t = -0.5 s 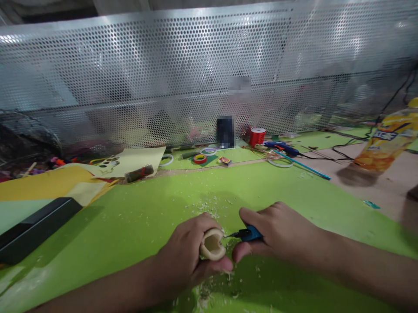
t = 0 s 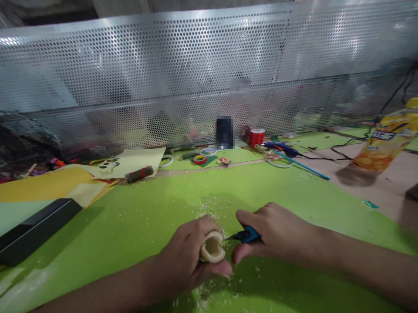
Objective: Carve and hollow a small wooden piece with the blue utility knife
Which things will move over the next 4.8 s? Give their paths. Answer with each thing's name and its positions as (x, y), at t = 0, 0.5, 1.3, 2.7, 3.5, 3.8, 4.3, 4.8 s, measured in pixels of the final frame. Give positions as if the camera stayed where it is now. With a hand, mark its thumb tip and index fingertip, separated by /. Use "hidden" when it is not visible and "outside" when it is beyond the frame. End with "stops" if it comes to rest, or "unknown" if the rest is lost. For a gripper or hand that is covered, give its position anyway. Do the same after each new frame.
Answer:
small hollow wooden piece: (213, 247) (212, 243) (213, 241) (215, 254) (209, 243) (210, 244) (210, 244) (215, 258)
blue utility knife: (248, 235) (252, 231) (245, 231) (244, 244) (250, 230) (251, 231) (247, 234) (239, 252)
left hand: (231, 274)/(222, 238) (228, 267)/(219, 233) (228, 265)/(220, 234) (235, 285)/(223, 250) (225, 277)/(217, 235) (227, 278)/(219, 236) (227, 276)/(219, 236) (233, 295)/(221, 252)
right hand: (231, 260)/(245, 233) (233, 256)/(250, 231) (228, 250)/(243, 229) (230, 269)/(243, 241) (231, 253)/(249, 230) (231, 256)/(249, 232) (227, 259)/(245, 235) (227, 272)/(240, 244)

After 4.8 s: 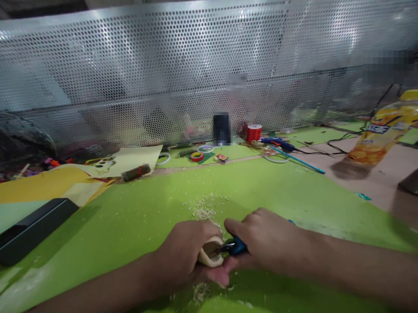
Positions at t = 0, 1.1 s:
blue utility knife: (236, 246) (240, 238)
left hand: (228, 287)/(218, 246) (230, 281)/(217, 237)

